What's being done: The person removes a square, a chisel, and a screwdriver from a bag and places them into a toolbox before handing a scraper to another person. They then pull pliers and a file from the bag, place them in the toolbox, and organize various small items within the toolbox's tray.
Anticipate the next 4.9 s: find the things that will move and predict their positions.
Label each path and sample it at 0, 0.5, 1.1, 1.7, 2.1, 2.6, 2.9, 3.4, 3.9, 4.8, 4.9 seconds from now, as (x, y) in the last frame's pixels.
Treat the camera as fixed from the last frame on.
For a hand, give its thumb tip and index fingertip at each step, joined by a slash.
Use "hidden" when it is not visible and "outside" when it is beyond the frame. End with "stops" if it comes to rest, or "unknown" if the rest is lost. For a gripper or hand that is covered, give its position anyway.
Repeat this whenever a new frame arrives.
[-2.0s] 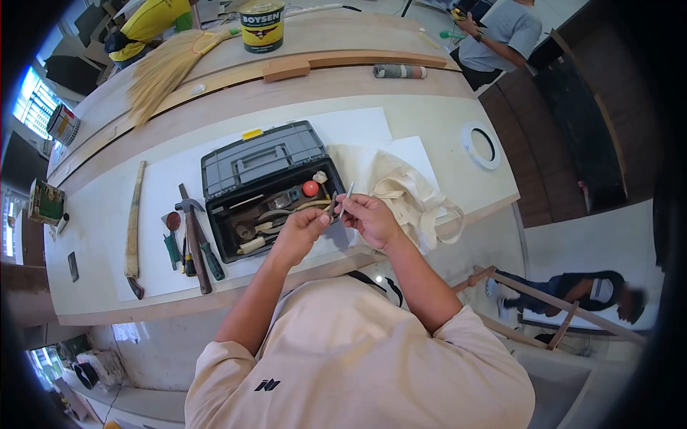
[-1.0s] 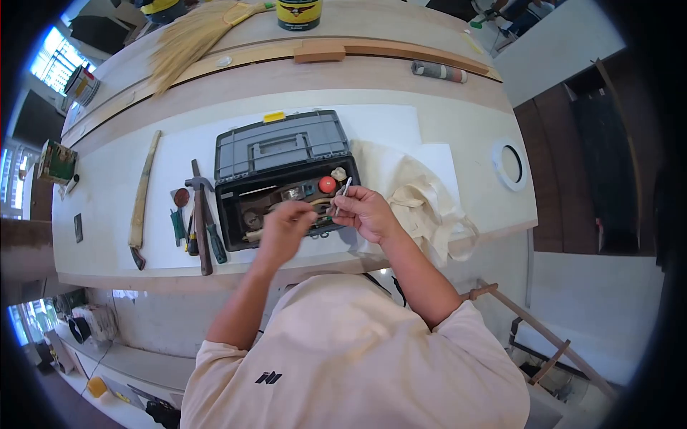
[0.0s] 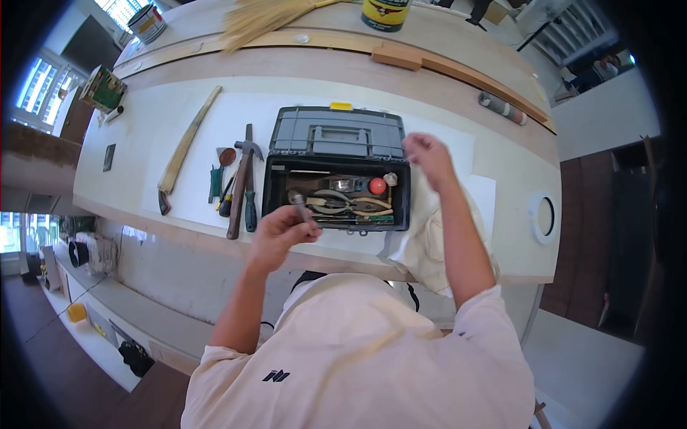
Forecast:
gray and black toolbox with yellow handle: (338, 169) (338, 168) (334, 184) (340, 193) (337, 193) (336, 190) (343, 199) (344, 194) (343, 193) (335, 191) (338, 192)
small metal drill bits: (303, 209) (241, 241) (244, 231) (247, 221) (257, 223) (270, 227) (279, 230) (395, 197) (399, 204) hidden hidden
left hand: (308, 227)/(309, 216) (247, 247)/(251, 249) (239, 237)/(248, 238) (260, 218)/(257, 217) (273, 220)/(278, 227) (276, 217)/(279, 233) (282, 215)/(289, 215) (397, 202)/(389, 206) (398, 197)/(386, 192) (280, 213)/(266, 203) (284, 212)/(269, 201)
right hand: (406, 140)/(405, 138) (397, 121)/(395, 123) (428, 172)/(427, 149) (412, 234)/(418, 209) (403, 232)/(392, 239) (400, 227)/(390, 241) (418, 186)/(413, 197) (417, 157)/(424, 168) (414, 161)/(419, 166) (401, 216)/(410, 213) (400, 214)/(404, 213)

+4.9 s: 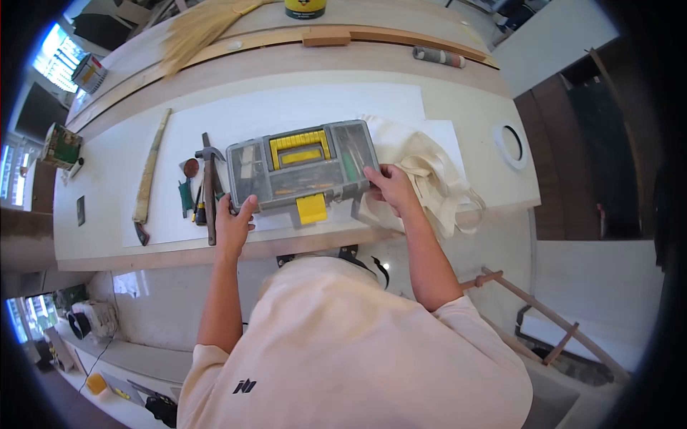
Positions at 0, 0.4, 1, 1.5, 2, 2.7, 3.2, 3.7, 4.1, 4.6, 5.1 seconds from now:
gray and black toolbox with yellow handle: (303, 169) (296, 171) (299, 169) (297, 166) (309, 168) (290, 160) (292, 139) (299, 151) (288, 141) stops
scraper with pale wooden grip: (270, 155) (270, 155) (270, 155) (270, 155) (270, 155) (270, 155) (270, 155) (270, 155) (270, 155) (264, 152) (306, 119)
left hand: (255, 194)/(239, 192) (237, 194)/(236, 195) (242, 200)/(240, 196) (234, 205)/(230, 202) (218, 198)/(217, 188) (216, 192)/(217, 156) (225, 107)/(230, 104) (239, 122)/(242, 125) (201, 148)/(199, 140) (177, 221)/(178, 216) (205, 187)/(206, 180)
right hand: (366, 166)/(371, 167) (371, 171)/(370, 179) (371, 172)/(373, 173) (372, 171)/(373, 176) (368, 163)/(376, 169) (380, 130)/(385, 139) (362, 70)/(359, 72) (340, 98)/(342, 103) (301, 118)/(302, 112) (274, 147)/(274, 148) (320, 122)/(322, 115)

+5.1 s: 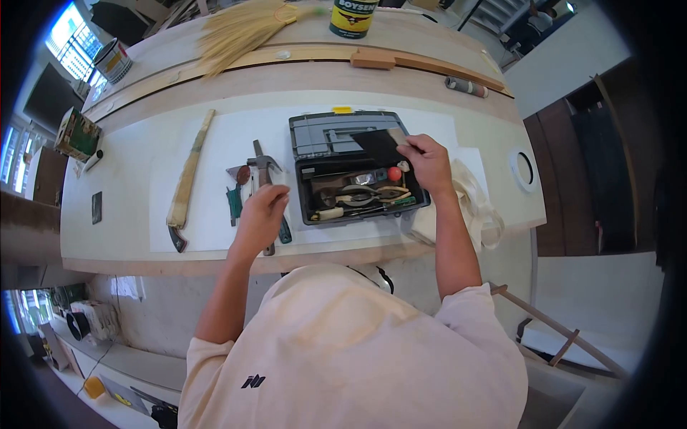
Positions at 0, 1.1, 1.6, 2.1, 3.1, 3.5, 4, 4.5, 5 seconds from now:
scraper with pale wooden grip: (384, 143) (328, 194) (322, 203) (318, 207) (309, 197) (312, 198) (312, 196) (310, 201) (315, 179)
dark metal scraper blade without handle: (371, 144) (295, 200) (282, 206) (285, 205) (286, 180) (291, 179) (290, 175) (292, 176) (306, 154)
left hand: (286, 197)/(284, 190) (294, 212)/(297, 212) (282, 220)/(287, 213) (292, 228)/(291, 213) (283, 209)/(290, 207) (286, 210)/(294, 204) (292, 213)/(299, 198) (290, 225)/(299, 208) (296, 188)/(301, 178)
right hand: (401, 149)/(402, 142) (344, 197)/(348, 193) (339, 205)/(343, 199) (333, 211)/(338, 207) (328, 206)/(328, 190) (331, 205)/(330, 186) (332, 204)/(334, 183) (332, 211)/(331, 189) (333, 196)/(334, 177)

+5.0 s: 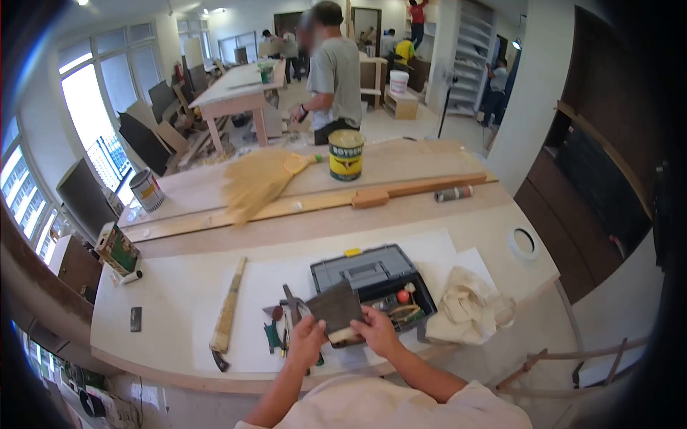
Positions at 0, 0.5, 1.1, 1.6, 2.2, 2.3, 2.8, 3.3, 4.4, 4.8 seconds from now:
scraper with pale wooden grip: (337, 312) (345, 314) (341, 330) (321, 343) (326, 344) (328, 346) (328, 343) (333, 341) (325, 326) (338, 313)
dark metal scraper blade without handle: (327, 295) (339, 291) (350, 304) (354, 306) (417, 294) (428, 299) (434, 298) (434, 301) (353, 320) (337, 328)
left hand: (323, 321)/(326, 313) (332, 317)/(336, 307) (325, 329)/(331, 321) (306, 339)/(314, 330) (312, 336)/(319, 327) (314, 337)/(322, 328) (315, 337)/(322, 327) (320, 339)/(327, 327) (317, 327)/(320, 322) (321, 338)/(319, 329)
right hand: (352, 323)/(351, 309) (365, 302)/(358, 299) (363, 300)/(364, 303) (367, 299)/(367, 291) (411, 283)/(401, 282) (423, 288)/(409, 289) (427, 288)/(418, 290) (426, 290)/(417, 292) (366, 316)/(366, 315) (351, 323)/(350, 321)

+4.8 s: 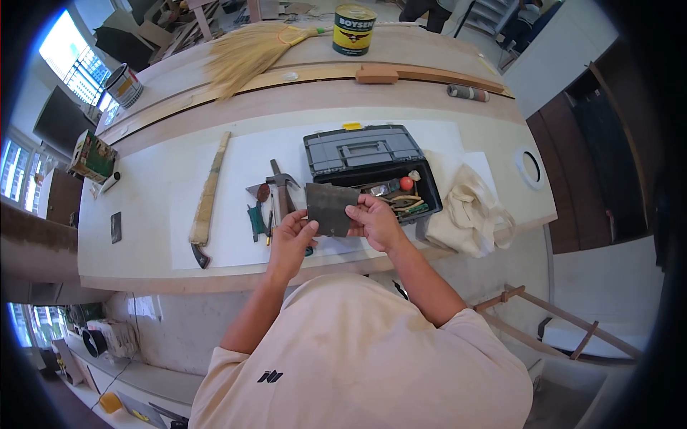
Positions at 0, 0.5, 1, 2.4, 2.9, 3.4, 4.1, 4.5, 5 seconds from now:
scraper with pale wooden grip: (335, 193) (319, 196) (325, 210) (315, 175) (363, 175) (357, 174) stops
dark metal scraper blade without handle: (331, 212) (286, 224) (234, 234) (234, 234) (234, 234) (234, 234) (234, 235) (236, 242) (254, 245)
left hand: (313, 223)/(310, 213) (268, 235)/(266, 227) (218, 252)/(210, 249) (308, 182)/(301, 168) (362, 174)/(370, 160) (201, 235)/(199, 233) (235, 246)/(219, 247) (227, 248)/(225, 247) (245, 250)/(243, 248)
right hand: (349, 207)/(348, 204) (307, 227)/(310, 208) (326, 237)/(335, 207) (383, 215)/(386, 206) (415, 208)/(417, 204) (377, 172)/(381, 179) (292, 227)/(297, 229) (249, 239)/(250, 220) (264, 244)/(265, 227)

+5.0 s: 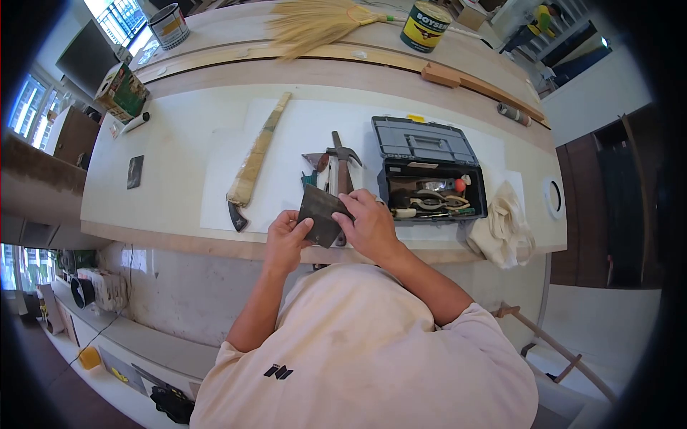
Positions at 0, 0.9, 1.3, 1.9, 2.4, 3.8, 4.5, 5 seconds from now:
gray and black toolbox with yellow handle: (429, 171) (429, 171) (429, 171) (429, 171) (429, 171) (428, 175) (409, 168) (425, 167)
dark metal scraper blade without handle: (322, 216) (340, 228) (335, 226) (334, 221) (337, 217) (286, 199) stops
left hand: (309, 219)/(305, 216) (331, 231)/(328, 227) (331, 230)/(329, 228) (329, 226)/(327, 224) (330, 221)/(327, 218) (381, 140)/(369, 141) (360, 196)/(358, 192) (343, 227)/(335, 222)
right hand: (338, 216)/(343, 198) (351, 229)/(360, 201) (342, 245)/(359, 204) (344, 239)/(362, 199) (355, 231)/(366, 203) (488, 150)/(483, 155) (464, 131)/(459, 133) (490, 136)/(488, 130)

